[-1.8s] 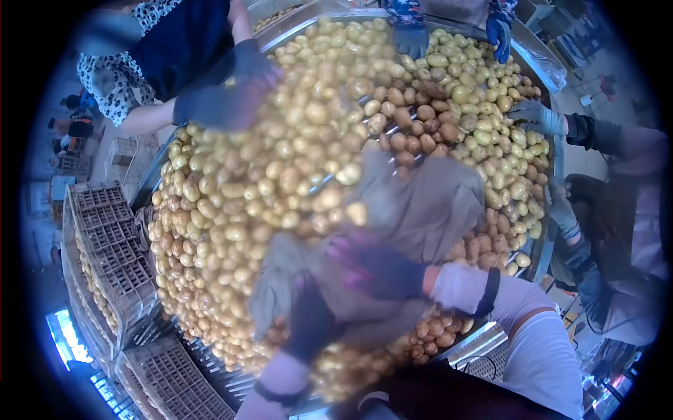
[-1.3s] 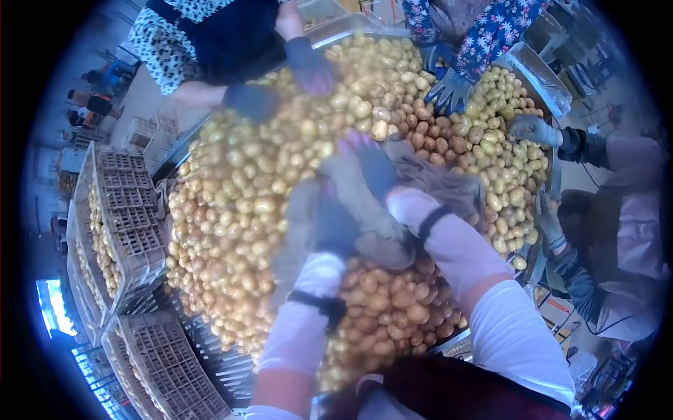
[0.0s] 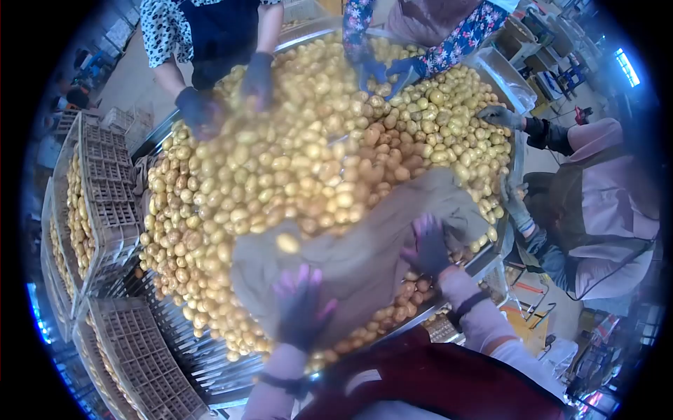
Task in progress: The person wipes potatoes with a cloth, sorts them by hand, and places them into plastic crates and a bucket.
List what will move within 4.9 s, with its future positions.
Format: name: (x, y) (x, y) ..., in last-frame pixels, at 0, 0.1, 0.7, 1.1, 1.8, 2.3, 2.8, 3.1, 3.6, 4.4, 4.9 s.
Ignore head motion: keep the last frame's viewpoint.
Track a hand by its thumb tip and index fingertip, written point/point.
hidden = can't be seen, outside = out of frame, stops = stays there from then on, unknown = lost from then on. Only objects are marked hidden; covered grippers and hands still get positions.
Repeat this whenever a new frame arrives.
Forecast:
gray-brown cloth: (357, 257) (356, 238) (357, 229) (346, 209) (375, 298) (217, 363) (227, 285) (233, 297) (260, 286) (289, 287) (304, 273)
left hand: (332, 304)/(317, 274) (335, 273)/(320, 242) (345, 275)/(330, 245) (343, 259)/(331, 236) (318, 265)/(311, 256) (210, 382)/(187, 366) (238, 262)/(212, 248) (273, 303)/(249, 288) (277, 272)/(262, 259) (279, 282)/(285, 280) (312, 272)/(304, 264)
right hand: (403, 254)/(411, 220) (400, 218)/(413, 186) (368, 256)/(368, 240) (358, 199)/(362, 182) (513, 155)/(502, 124) (330, 336)/(322, 323) (272, 255)/(275, 228) (303, 290)/(294, 264) (311, 248)/(314, 239) (362, 231)/(366, 225) (326, 249)/(323, 242)

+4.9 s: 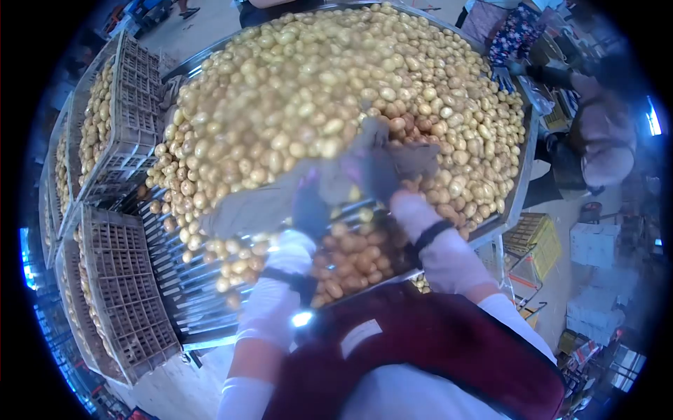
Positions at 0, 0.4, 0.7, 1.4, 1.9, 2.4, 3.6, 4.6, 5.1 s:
gray-brown cloth: (326, 187) (344, 242) (339, 203) (287, 204) (208, 237) (192, 271) stops
left hand: (328, 200)/(321, 191) (327, 274)/(330, 256) (354, 214)/(351, 199) (174, 234)/(187, 210) (97, 303)/(85, 280) (236, 230)/(224, 214) (340, 217)/(337, 202) (396, 267)/(402, 236) (301, 226)/(292, 208)
right hand: (350, 172)/(348, 166) (400, 260)/(395, 249) (389, 202)/(387, 194) (411, 167)/(404, 160) (346, 239)/(345, 213) (442, 153)/(448, 141) (345, 139)/(344, 135) (476, 291)/(467, 273) (419, 252)/(419, 244)

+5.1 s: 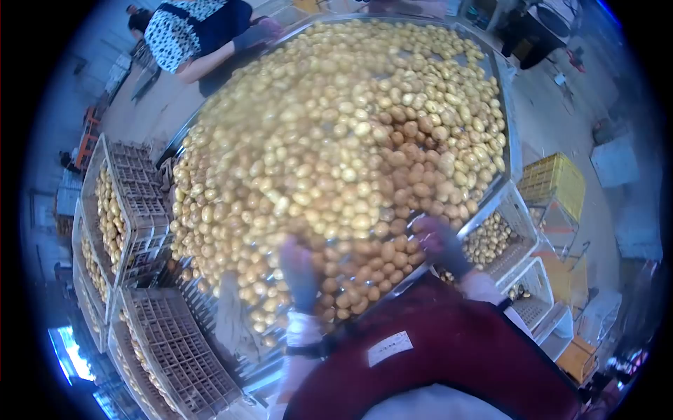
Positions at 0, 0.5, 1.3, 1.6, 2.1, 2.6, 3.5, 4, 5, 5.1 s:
handful of yellow potatoes: hidden hidden (437, 226) (532, 304) hidden hidden hidden hidden hidden hidden
left hand: (306, 253)/(293, 240) (333, 208)/(325, 197) (423, 238)/(417, 214) (301, 183)/(289, 152) (297, 188)/(295, 159) (297, 188)/(278, 174) (304, 191)/(295, 179) (308, 194)/(302, 188) (364, 224)/(350, 210) (369, 228)/(355, 214)
right hand: (424, 241)/(421, 233) (307, 160)/(306, 149) (442, 231)/(427, 209) (536, 288)/(530, 285) (307, 166)/(299, 154) (308, 175)/(306, 165) (552, 290)/(540, 290) (355, 185)/(345, 167) (378, 206)/(379, 189) (375, 203)/(379, 188)

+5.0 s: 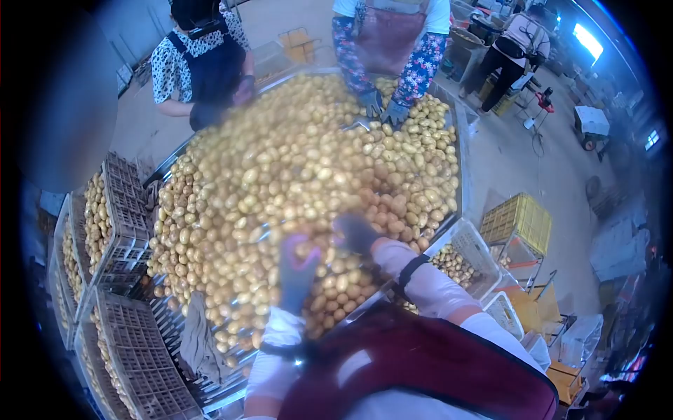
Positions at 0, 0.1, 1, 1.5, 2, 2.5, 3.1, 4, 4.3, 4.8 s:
handful of yellow potatoes: hidden hidden hidden (353, 256) (384, 266) hidden hidden hidden hidden hidden
handful of yellow potatoes: hidden hidden hidden hidden hidden hidden hidden (401, 255) (478, 300) hidden
left hand: (316, 251)/(305, 238) (319, 253)/(308, 240) (357, 258)/(354, 247) (347, 248)/(347, 240) (370, 268)/(368, 256) (382, 256)/(383, 246) (349, 254)/(349, 252) (406, 271)/(409, 245) (445, 292)/(455, 276) (389, 259)/(387, 254)
right hand: (334, 241)/(336, 227) (331, 238)/(336, 226) (499, 308)/(502, 307) (358, 263)/(353, 246) (393, 248)/(373, 254) (504, 322)/(496, 318) (394, 245)/(390, 237) (402, 253)/(397, 238) (488, 296)/(484, 296) (447, 253)/(445, 244)

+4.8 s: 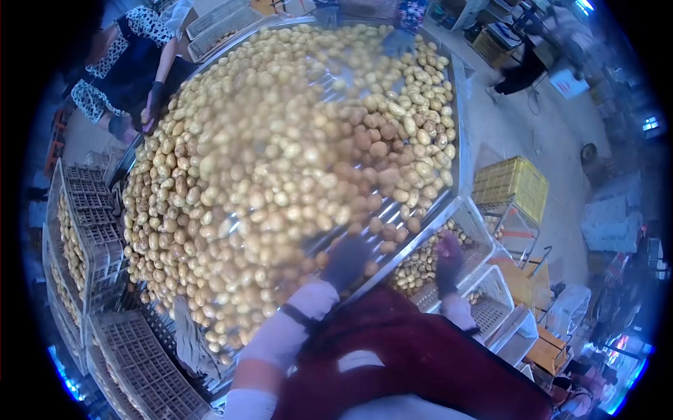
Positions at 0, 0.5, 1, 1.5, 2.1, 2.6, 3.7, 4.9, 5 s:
handful of yellow potatoes: hidden hidden (381, 205) (435, 259) (476, 295) hidden hidden hidden hidden
left hand: (373, 255)/(371, 248) (321, 199)/(321, 188) (328, 203)/(325, 193) (327, 216)/(321, 204) (409, 273)/(413, 237) (306, 158)/(298, 145) (296, 201)/(294, 190) (314, 191)/(308, 177) (313, 201)/(308, 189)
right hand: (441, 244)/(439, 232) (367, 207)/(366, 191) (383, 195)/(369, 197) (452, 244)/(434, 252) (498, 288)/(487, 294) (401, 204)/(405, 186) (368, 200)/(355, 192) (403, 202)/(399, 189) (406, 181)/(405, 170)

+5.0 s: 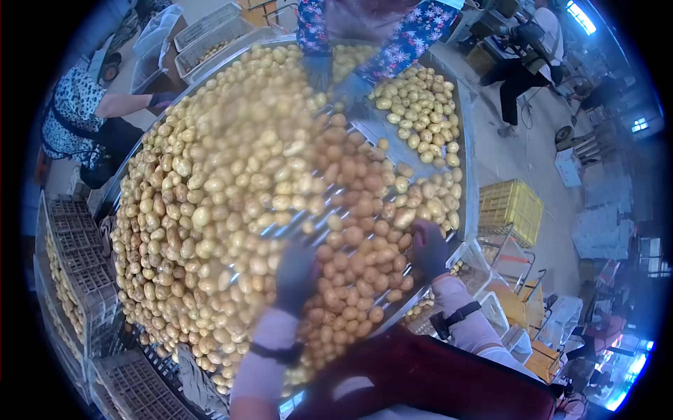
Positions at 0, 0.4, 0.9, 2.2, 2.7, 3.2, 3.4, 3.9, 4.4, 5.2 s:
left hand: (320, 260)/(315, 247) (309, 300)/(299, 288) (350, 317)/(340, 300) (307, 298)/(292, 288) (337, 301)/(321, 284) (336, 285)/(314, 258) (294, 266)/(263, 245) (196, 293)/(207, 261) (192, 281)/(201, 260) (271, 255)/(260, 250)
right hand: (415, 233)/(414, 221) (370, 219)/(370, 205) (384, 284)/(370, 279) (319, 208)/(319, 187) (334, 282)/(322, 271) (469, 339)/(471, 329) (423, 333)/(422, 321) (281, 393)/(287, 388) (280, 370)/(284, 370) (293, 243)/(293, 232)

